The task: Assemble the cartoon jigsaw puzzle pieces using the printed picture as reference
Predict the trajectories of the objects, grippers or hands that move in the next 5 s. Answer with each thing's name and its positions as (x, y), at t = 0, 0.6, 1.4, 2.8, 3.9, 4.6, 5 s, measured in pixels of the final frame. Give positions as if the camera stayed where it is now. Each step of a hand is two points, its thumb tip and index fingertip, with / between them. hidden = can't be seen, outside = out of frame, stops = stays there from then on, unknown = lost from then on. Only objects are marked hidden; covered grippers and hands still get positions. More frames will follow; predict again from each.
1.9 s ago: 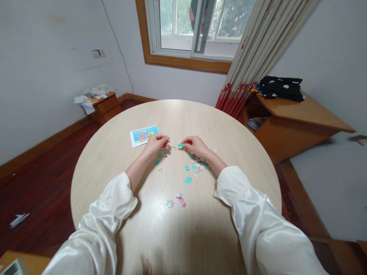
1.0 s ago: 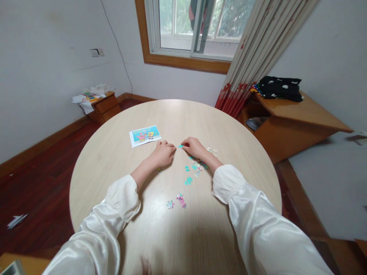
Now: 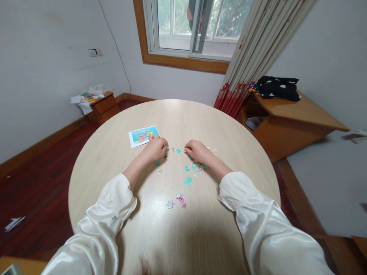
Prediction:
white and mint puzzle piece: hidden hidden (188, 147) (173, 157) stops
left hand: (163, 146)/(168, 149) (166, 147)/(170, 150) (171, 147)/(172, 147) stops
right hand: (187, 149)/(185, 151) (205, 148)/(202, 149) (188, 146)/(186, 146) (199, 154)/(195, 150) (208, 150)/(206, 149) stops

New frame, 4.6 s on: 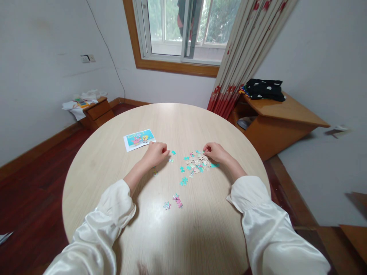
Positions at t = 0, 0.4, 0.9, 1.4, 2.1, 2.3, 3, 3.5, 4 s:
light turquoise puzzle piece: hidden hidden hidden (204, 150) (180, 156) (178, 157) (178, 161) stops
left hand: (168, 150)/(165, 156) (168, 151)/(165, 156) (168, 151)/(165, 156) (168, 152)/(165, 158) (172, 160)/(170, 161) (170, 161)/(172, 162) (168, 160)/(169, 160) (171, 158)/(172, 162) (181, 182)/(186, 180)
right hand: (205, 153)/(203, 153) (204, 154)/(205, 152) (205, 153)/(204, 153) (203, 154)/(203, 152) (182, 157)/(179, 154) (178, 158)/(177, 158) (179, 164)/(176, 162) (190, 161)/(187, 162) (198, 167)/(194, 167)

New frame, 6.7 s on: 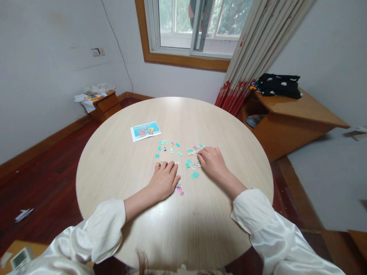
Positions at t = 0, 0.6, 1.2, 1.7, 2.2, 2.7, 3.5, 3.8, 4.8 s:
pale green puzzle piece: hidden (199, 161) (201, 156) (182, 161) (178, 162) stops
left hand: (179, 175)/(178, 167) (173, 170)/(176, 170) (173, 171)/(176, 173) (173, 172)/(176, 173) (176, 173)/(180, 168) (177, 173)/(180, 174) (173, 171)/(177, 168) stops
right hand: (199, 154)/(197, 157) (199, 163)/(197, 163) (200, 158)/(196, 157) (180, 161)/(178, 162) (195, 155)/(192, 159) (194, 157)/(190, 157) (204, 155)/(200, 155) (205, 147)/(202, 147) (221, 149)/(216, 149)

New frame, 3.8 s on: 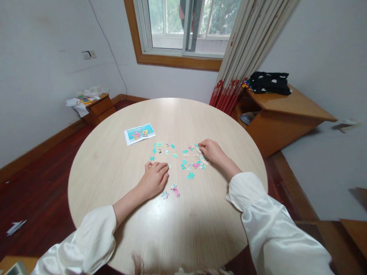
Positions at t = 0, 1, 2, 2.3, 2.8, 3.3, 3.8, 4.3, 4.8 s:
joined turquoise puzzle pieces: (214, 159) (214, 159) (214, 159) (213, 158) (187, 163) (159, 167) (159, 168) (160, 168) (127, 162)
left hand: (167, 173)/(171, 170) (167, 174)/(172, 170) (167, 173)/(172, 170) (166, 173)/(172, 169) (164, 160)/(166, 167) (161, 164)/(160, 167) (162, 165)/(158, 164) (161, 165)/(159, 161) (128, 161)/(128, 160)
right hand: (200, 148)/(197, 147) (216, 149)/(210, 149) (216, 159)/(215, 161) (217, 157)/(216, 160) (191, 157)/(189, 160) (158, 172)/(156, 171) (165, 170)/(165, 170) (163, 172)/(163, 173) (205, 148)/(202, 148)

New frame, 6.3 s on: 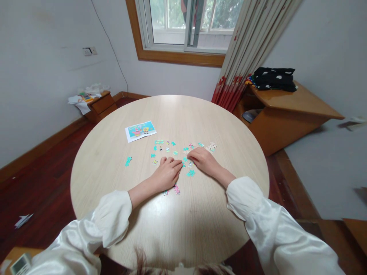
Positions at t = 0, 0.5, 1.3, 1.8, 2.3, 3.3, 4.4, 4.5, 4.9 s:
turquoise puzzle piece: (192, 173) (192, 173) (195, 177) (198, 179) (202, 182) stops
aqua and cream puzzle piece: hidden hidden hidden hidden hidden (211, 169) (152, 173) stops
left hand: (180, 170)/(184, 167) (185, 175)/(189, 171) (194, 177)/(193, 179) (198, 175)/(195, 178) (196, 179)/(191, 183) (143, 163)/(143, 167) (140, 175)/(144, 176) (144, 177)/(149, 175) (151, 177)/(153, 178)
right hand: (190, 156)/(187, 158) (202, 166)/(198, 164) (212, 169)/(208, 168) (212, 169)/(207, 168) (210, 167)/(209, 166) (211, 169)/(214, 170) (156, 167)/(157, 167) (164, 160)/(165, 161) (198, 153)/(197, 155)

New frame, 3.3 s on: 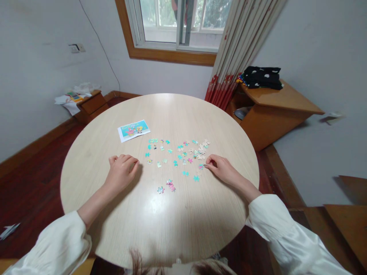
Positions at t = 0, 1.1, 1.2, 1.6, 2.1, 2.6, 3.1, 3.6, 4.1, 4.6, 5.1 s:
aqua and cream puzzle piece: (205, 165) (146, 172) (146, 172) (147, 171) hidden hidden hidden hidden hidden hidden hidden
dark patterned puzzle piece: hidden hidden hidden hidden hidden (191, 142) (187, 142) (168, 145) stops
left hand: (137, 162)/(138, 166) (134, 175)/(139, 175) (138, 177)/(144, 174) (145, 176)/(147, 177) (143, 172)/(148, 174) (146, 166)/(151, 168) (153, 157)/(156, 158) (145, 154)/(148, 155) (145, 154)/(148, 154) (145, 154)/(148, 155) (165, 149)/(167, 150)
right hand: (205, 165)/(208, 166) (151, 166)/(151, 166) (158, 159)/(160, 159) (192, 150)/(191, 152) (182, 148)/(178, 148) (190, 144)/(186, 142) (188, 139)/(185, 139) (171, 144)/(168, 142) (169, 147)/(168, 143) (186, 142)/(186, 141) (191, 146)/(187, 144)

